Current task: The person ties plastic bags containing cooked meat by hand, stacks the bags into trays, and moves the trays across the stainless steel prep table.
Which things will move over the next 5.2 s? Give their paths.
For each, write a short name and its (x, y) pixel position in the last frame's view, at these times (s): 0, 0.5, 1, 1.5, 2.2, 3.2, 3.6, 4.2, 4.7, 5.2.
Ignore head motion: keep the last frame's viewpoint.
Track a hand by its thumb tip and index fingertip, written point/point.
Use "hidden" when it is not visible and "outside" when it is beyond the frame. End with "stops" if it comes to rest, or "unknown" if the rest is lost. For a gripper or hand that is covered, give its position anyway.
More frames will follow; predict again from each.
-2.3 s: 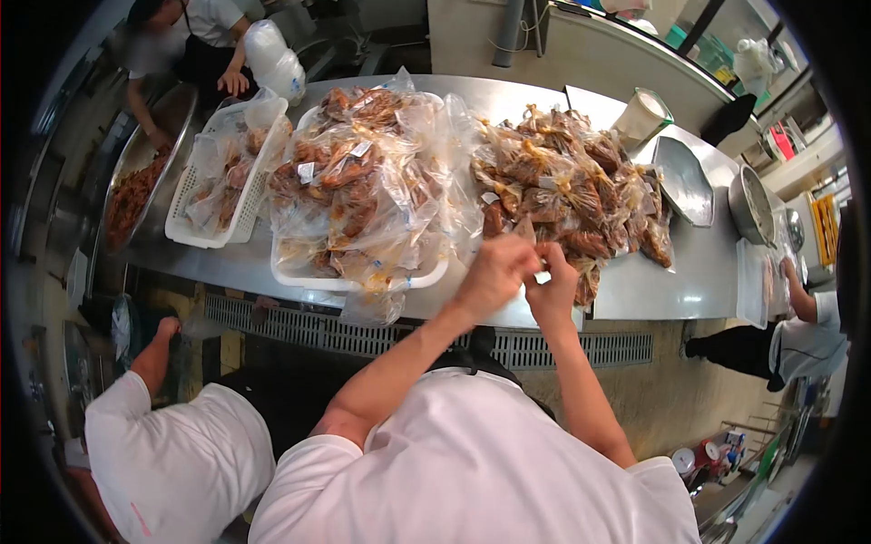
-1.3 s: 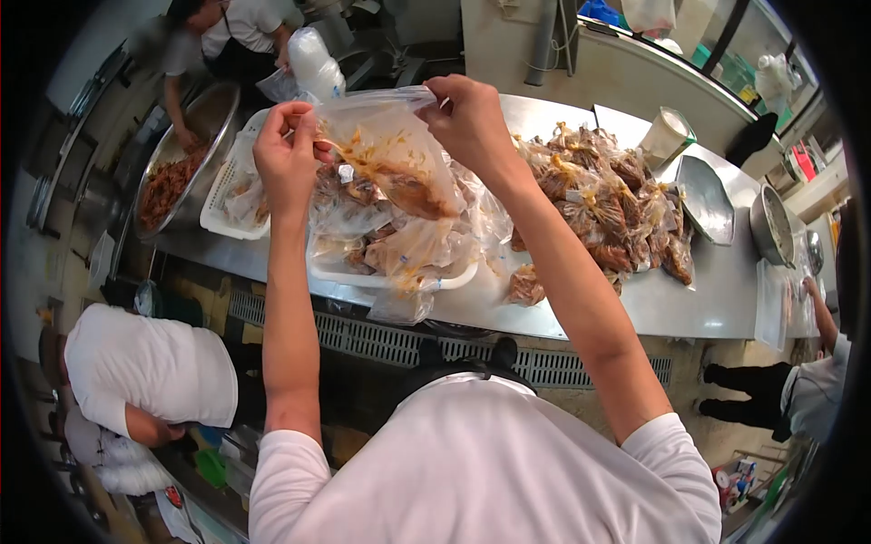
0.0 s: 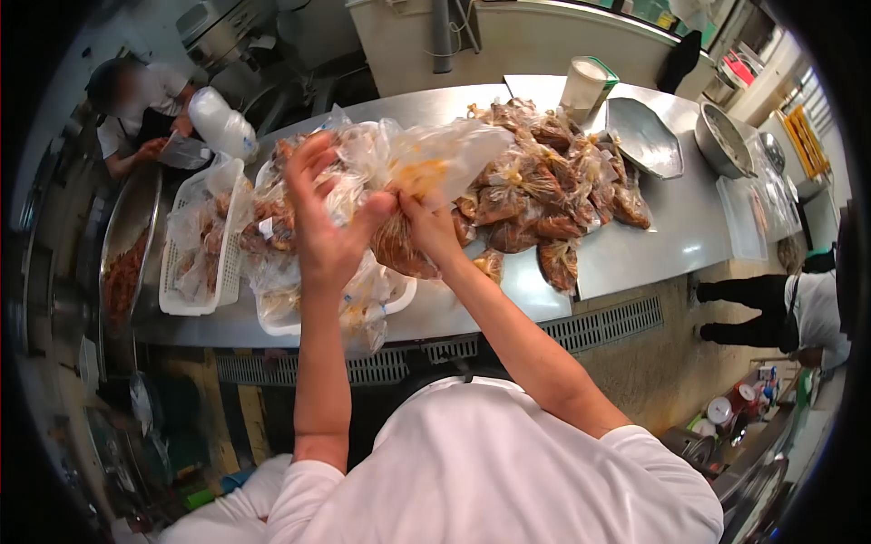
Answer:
clear plastic bag of cooked meat: (408, 224) (386, 250) (416, 245) (309, 246) (371, 244) hidden hidden hidden hidden hidden
clear plastic bag of cooked meat: hidden hidden hidden hidden hidden (360, 274) (316, 265) (340, 247) (341, 225) (346, 251)
left hand: (395, 198)/(364, 154) (320, 194)/(329, 188) (378, 235)/(370, 197) (384, 250)/(408, 241) (359, 222)/(349, 209) (336, 287)/(328, 275) (286, 256)/(268, 230) (294, 224)/(261, 195) (355, 232)/(346, 206) (345, 233)/(316, 209)
right hand: (387, 193)/(381, 188) (353, 241)/(353, 230) (382, 229)/(377, 221) (339, 221)/(341, 220) (367, 215)/(366, 210) (429, 262)/(422, 226) (319, 218)/(318, 213) (333, 225)/(323, 212) (339, 225)/(337, 231) (350, 235)/(365, 240)

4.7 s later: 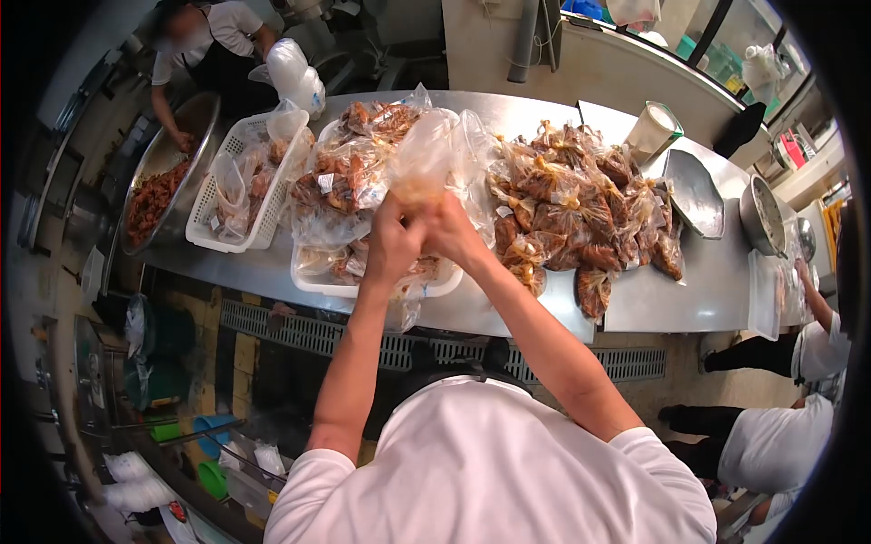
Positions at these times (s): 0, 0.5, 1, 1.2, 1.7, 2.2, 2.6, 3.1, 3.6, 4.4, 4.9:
clear plastic bag of cooked meat: (419, 197) (422, 223) (396, 208) (391, 251) (374, 278) (421, 250) (418, 246) (438, 253) (530, 210) hidden hidden
clear plastic bag of cooked meat: hidden hidden hidden hidden hidden hidden hidden hidden (397, 290) (390, 255) (408, 249)
left hand: (429, 208)/(425, 181) (433, 205)/(412, 173) (410, 217)/(437, 230) (354, 197)/(374, 216) (405, 226)/(399, 224) (421, 234)/(407, 198) (407, 228)/(399, 217) (435, 238)/(429, 231) (372, 241)/(360, 228) (376, 259)/(358, 216) (420, 306)/(420, 273)
right hand: (417, 197)/(411, 202) (423, 210)/(435, 218) (414, 206)/(402, 194) (397, 244)/(398, 232) (384, 228)/(390, 232) (427, 221)/(421, 207) (415, 224)/(414, 219) (441, 240)/(442, 233) (535, 188)/(541, 165) (408, 218)/(409, 214) (415, 207)/(421, 206)

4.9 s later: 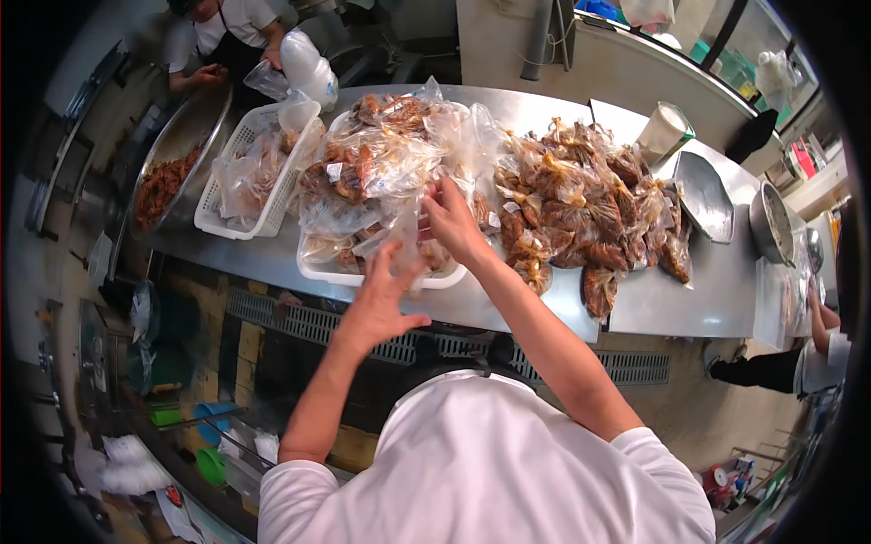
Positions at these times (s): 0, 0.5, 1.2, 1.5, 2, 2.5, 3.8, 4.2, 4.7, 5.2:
clear plastic bag of cooked meat: (412, 238) (414, 247) (450, 212) (413, 233) (423, 240) (378, 237) (455, 248) (538, 200) hidden hidden
clear plastic bag of cooked meat: hidden hidden hidden hidden (391, 165) (391, 165) (391, 165) (391, 165) (396, 155) (421, 217)
left hand: (423, 296)/(424, 262) (402, 231)/(404, 210) (420, 220)/(416, 203) (417, 194)/(412, 201) (419, 231)/(408, 212) (442, 244)/(451, 240) (457, 230)/(454, 224) (472, 239)/(466, 227) (367, 116)/(358, 115) (377, 168)/(368, 165)
right hand: (422, 197)/(428, 196) (408, 210)/(414, 211) (445, 188)/(429, 191) (410, 241)/(415, 234) (422, 232)/(431, 227) (414, 224)/(408, 221) (458, 240)/(463, 238) (548, 209)/(556, 198) (436, 179)/(440, 133) (454, 162)/(448, 154)

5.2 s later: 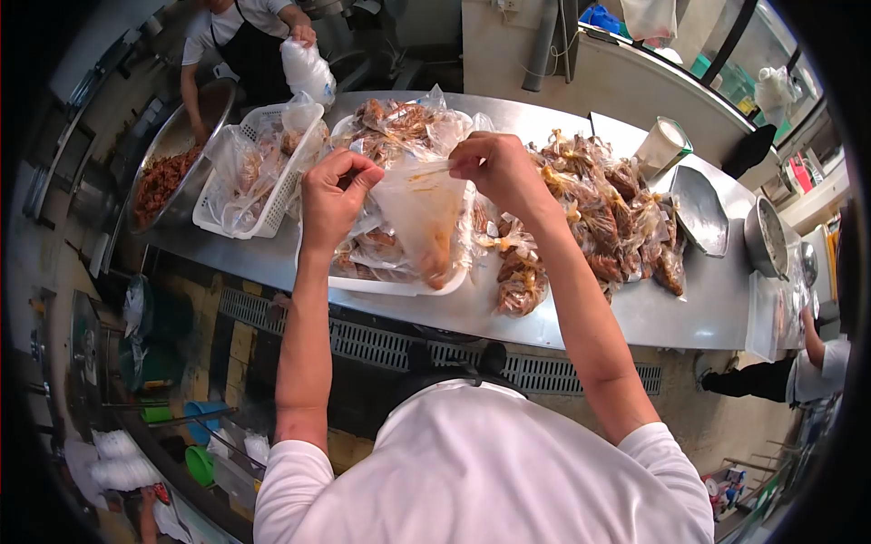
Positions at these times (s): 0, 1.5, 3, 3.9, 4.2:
clear plastic bag of cooked meat: (425, 224) (442, 251) (465, 253) (533, 215) (533, 206)
clear plastic bag of cooked meat: hidden hidden (416, 165) (404, 167) (380, 174)
left hand: (383, 174)/(374, 171) (399, 187)/(375, 161) (443, 235)/(439, 226) (404, 172)/(402, 158) (356, 116)/(359, 111)
right hand: (458, 171)/(453, 163) (433, 243)/(431, 240) (456, 242)/(453, 238) (534, 207)/(546, 190) (407, 203)/(416, 140)

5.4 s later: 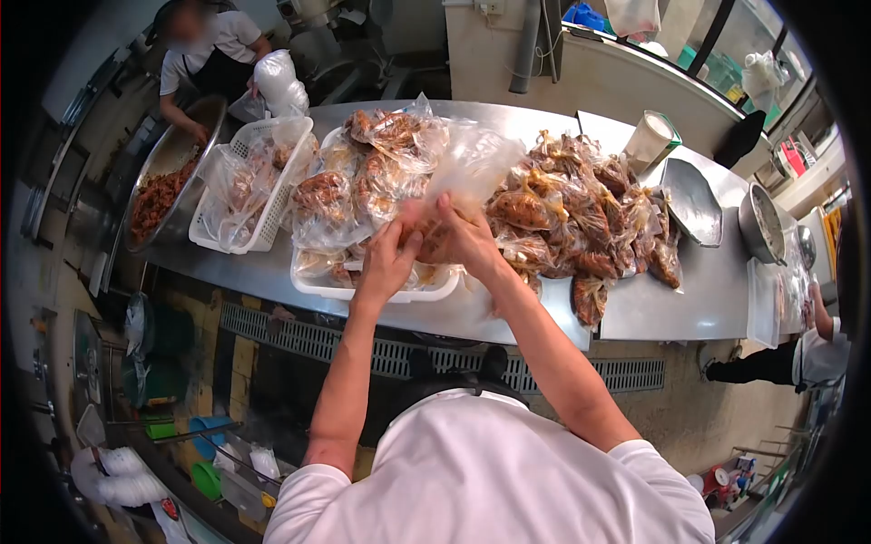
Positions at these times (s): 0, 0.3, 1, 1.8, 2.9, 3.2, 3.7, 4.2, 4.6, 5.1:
clear plastic bag of cooked meat: (442, 211) (407, 237) (449, 240) (440, 246) (585, 193) hidden hidden hidden hidden hidden
clear plastic bag of cooked meat: hidden hidden (392, 126) (392, 126) (392, 126) (393, 134) (410, 173) (448, 177) (435, 205) (441, 186)
left hand: (423, 241)/(404, 211) (420, 215)/(417, 204) (411, 253)/(412, 254) (447, 252)/(438, 217) (471, 205)/(471, 190) (398, 149)/(401, 142) (358, 155)/(357, 157) (405, 162)/(399, 120) (413, 180)/(400, 176) (433, 178)/(408, 177)
right hand: (440, 195)/(420, 203) (411, 263)/(414, 258) (446, 234)/(436, 221) (448, 236)/(446, 225) (593, 198)/(597, 195) (553, 208)/(554, 188) (435, 175)/(432, 155) (443, 141)/(443, 131) (481, 160)/(487, 149) (442, 174)/(458, 142)

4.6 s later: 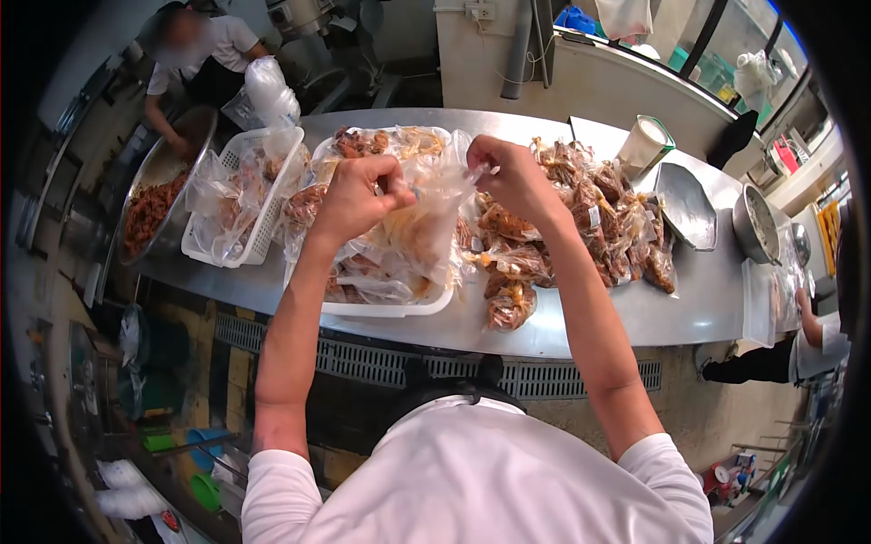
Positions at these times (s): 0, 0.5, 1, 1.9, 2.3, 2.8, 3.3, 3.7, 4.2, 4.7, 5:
clear plastic bag of cooked meat: (429, 224) (434, 207) (463, 210) (442, 242) (372, 235) (418, 248) (450, 254) (476, 268) (590, 212) hidden hidden
clear plastic bag of cooked meat: hidden hidden hidden hidden hidden (404, 209) (404, 209) (404, 209) (392, 230) (396, 194) (437, 252)
left hand: (406, 196)/(392, 193) (426, 194)/(400, 194) (450, 242)/(420, 195) (408, 262)/(403, 249) (446, 267)/(465, 262) (427, 247)/(419, 210) (434, 242)/(435, 231) (516, 288)/(507, 285) (370, 248)/(367, 221) (369, 163)/(370, 162) (431, 212)/(428, 206)
right hand: (475, 174)/(480, 163) (435, 192)/(451, 157) (460, 200)/(438, 203) (438, 254)/(440, 245) (412, 229)/(408, 234) (429, 224)/(425, 212) (442, 250)/(443, 242) (488, 267)/(494, 258) (581, 208)/(600, 195) (437, 206)/(436, 193) (426, 203)/(430, 177)

